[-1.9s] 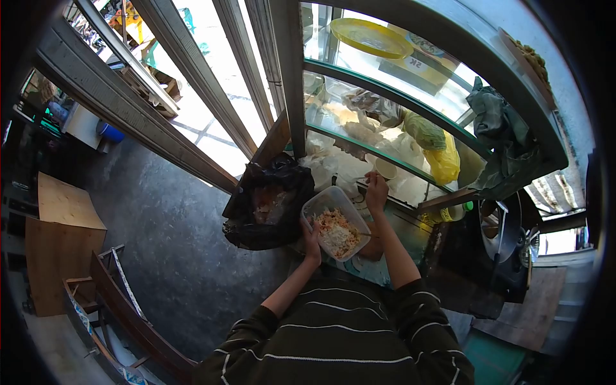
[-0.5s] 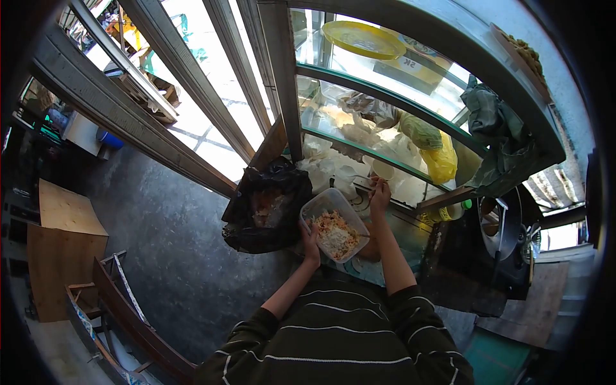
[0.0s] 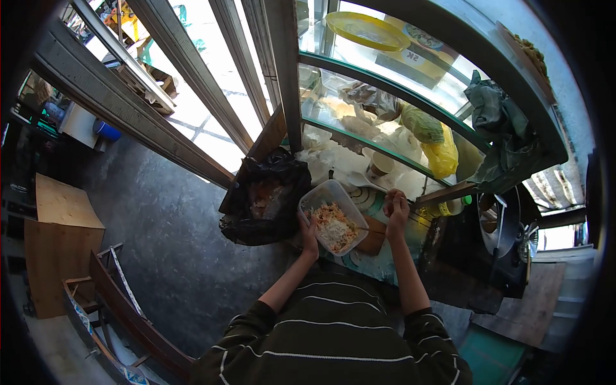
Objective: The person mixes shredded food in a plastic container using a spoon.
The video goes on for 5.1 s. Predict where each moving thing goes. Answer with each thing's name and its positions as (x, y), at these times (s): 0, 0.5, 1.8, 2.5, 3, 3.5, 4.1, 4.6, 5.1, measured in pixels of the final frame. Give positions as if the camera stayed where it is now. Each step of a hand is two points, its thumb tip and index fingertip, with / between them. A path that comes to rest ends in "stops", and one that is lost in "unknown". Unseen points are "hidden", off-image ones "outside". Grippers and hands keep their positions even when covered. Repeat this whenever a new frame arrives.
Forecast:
metal spoon: (366, 229) (361, 226) (357, 234) (357, 238) (348, 254) (346, 249) (359, 243) (357, 231) (366, 238)
right hand: (400, 193)/(390, 192) (374, 237)/(372, 235) (374, 251)/(373, 249) (365, 251)/(364, 245) (356, 258)/(353, 255) (360, 261)/(354, 249) (373, 257)/(370, 249) (370, 241)/(367, 234) (382, 251)/(375, 241)

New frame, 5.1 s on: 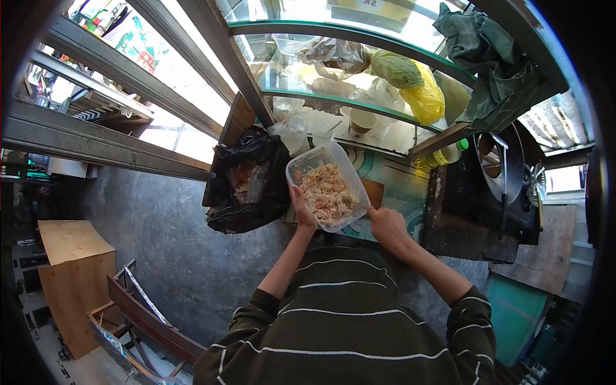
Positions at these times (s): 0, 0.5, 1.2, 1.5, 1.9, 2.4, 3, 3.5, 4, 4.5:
clear plastic container of shredded food: (327, 187) (325, 187) (331, 190) (332, 190) (327, 191) (325, 190) (323, 190) (321, 192) (313, 201) (322, 188)
metal spoon: (357, 203) (345, 206) (356, 202) (355, 203) (348, 203) (339, 215) (339, 202) (350, 183) stops
paper cup: (361, 122) (361, 122) (361, 122) (361, 122) (361, 122) (361, 122) (361, 122) (361, 122) (363, 121) (374, 133)
left hand: (293, 187)/(300, 172) (293, 190)/(291, 174) (303, 187)/(298, 170) (305, 185)/(303, 170) (303, 185)/(295, 170) (296, 187)/(300, 175) (291, 190)/(300, 179) (288, 193)/(295, 180) (281, 206)/(290, 195) (290, 193)/(294, 184)
right hand: (377, 215)/(368, 204) (353, 213)/(350, 206) (373, 212)/(368, 207) (370, 208)/(374, 208) (362, 209)/(359, 208) (346, 218)/(341, 222) (354, 216)/(349, 205) (364, 164)/(377, 145) (351, 128)/(364, 116) (365, 144)/(374, 127)

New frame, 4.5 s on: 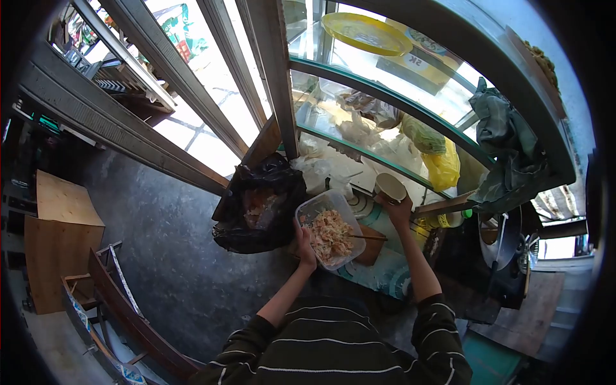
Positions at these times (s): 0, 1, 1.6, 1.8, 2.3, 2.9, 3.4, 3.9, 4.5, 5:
clear plastic container of shredded food: (330, 229) (352, 228) (351, 224) (351, 225) (331, 234) (332, 234) (336, 234) (337, 231) stops
metal spoon: (363, 237) (363, 237) (363, 237) (363, 237) (363, 237) (355, 232) (352, 256) (344, 255) (363, 249) (362, 260)
paper cup: (390, 190) (389, 230) (392, 227) (396, 215) (379, 174) (373, 173) stops
left hand: (300, 228)/(304, 219) (328, 219)/(326, 204) (327, 215)/(326, 202) (322, 218)/(321, 207) (312, 237)/(302, 224) (315, 239)/(303, 225) (319, 237)/(302, 218) (318, 232)/(304, 215) (319, 230)/(308, 211) (323, 225)/(309, 205)
right hand: (379, 197)/(391, 183) (388, 241)/(394, 217) (388, 238)/(395, 214) (385, 227)/(395, 207) (370, 178)/(380, 169) (362, 235)/(370, 233) (358, 268)/(360, 267) (345, 268)/(342, 258) (361, 257)/(359, 243) (365, 269)/(364, 266)

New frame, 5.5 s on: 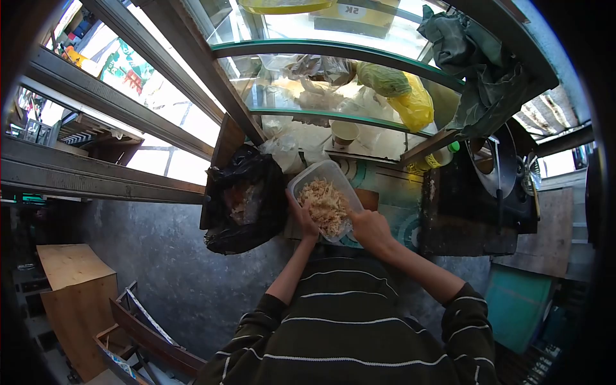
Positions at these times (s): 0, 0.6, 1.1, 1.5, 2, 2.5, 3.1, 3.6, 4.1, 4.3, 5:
metal spoon: (345, 210) (343, 231) (340, 226) (341, 226) (354, 229) (349, 209) (343, 204) (337, 224) (344, 227) (353, 227) (354, 214)
right hand: (354, 222)/(349, 216) (352, 234)/(353, 233) (351, 233)/(346, 220) (350, 240)/(348, 231) (358, 235)/(360, 235) (363, 217)/(358, 210) (351, 215)/(348, 201) (345, 237)/(344, 233) (355, 244)/(351, 240) (358, 239)/(357, 238) (354, 231)/(353, 225)

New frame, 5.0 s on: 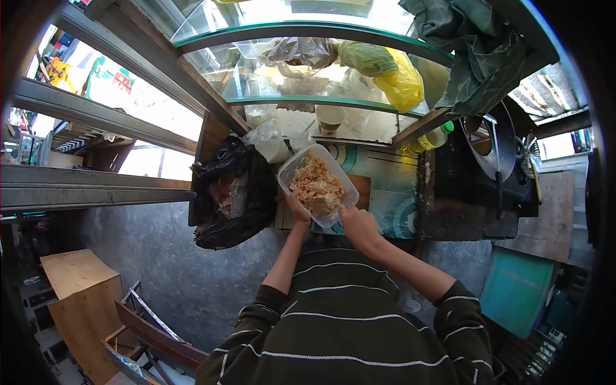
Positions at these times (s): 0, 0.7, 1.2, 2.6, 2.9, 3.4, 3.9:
metal spoon: (336, 205) (332, 213) (351, 196) (332, 190) (336, 198) (335, 197) (342, 198)
left hand: (293, 192)/(293, 180) (297, 186)/(289, 171) (310, 179)/(290, 162) (297, 186)/(282, 176) (297, 185)/(283, 176) (297, 187)/(285, 177) (301, 189)/(285, 177)
right hand: (344, 220)/(343, 213) (344, 226)/(342, 217) (364, 206)/(367, 205) (343, 199)/(340, 187) (347, 210)/(343, 199) (344, 211)/(343, 203) (347, 202)/(353, 206)

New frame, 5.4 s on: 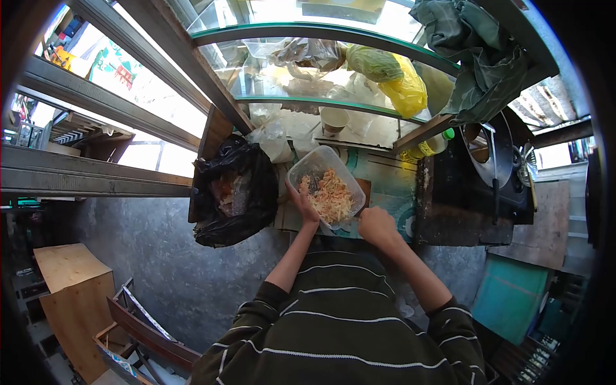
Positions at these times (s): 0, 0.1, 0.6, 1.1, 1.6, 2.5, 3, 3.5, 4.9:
metal spoon: (350, 216) (355, 201) (348, 192) (352, 193) (340, 226) (343, 203) (341, 213) (336, 221) (348, 207)
left hand: (303, 188)/(291, 176) (305, 188)/(291, 176) (309, 188)/(292, 172) (318, 187)/(296, 169) (314, 188)/(293, 172) (301, 191)/(284, 180) (304, 192)/(290, 182) stops
right hand: (362, 219)/(365, 221) (363, 210)/(366, 211) (360, 202)/(359, 197) (368, 198)/(367, 194) (346, 229)/(347, 229) (359, 217)/(352, 207) (359, 222)/(349, 215) (347, 236)/(343, 232) (359, 218)/(354, 215)

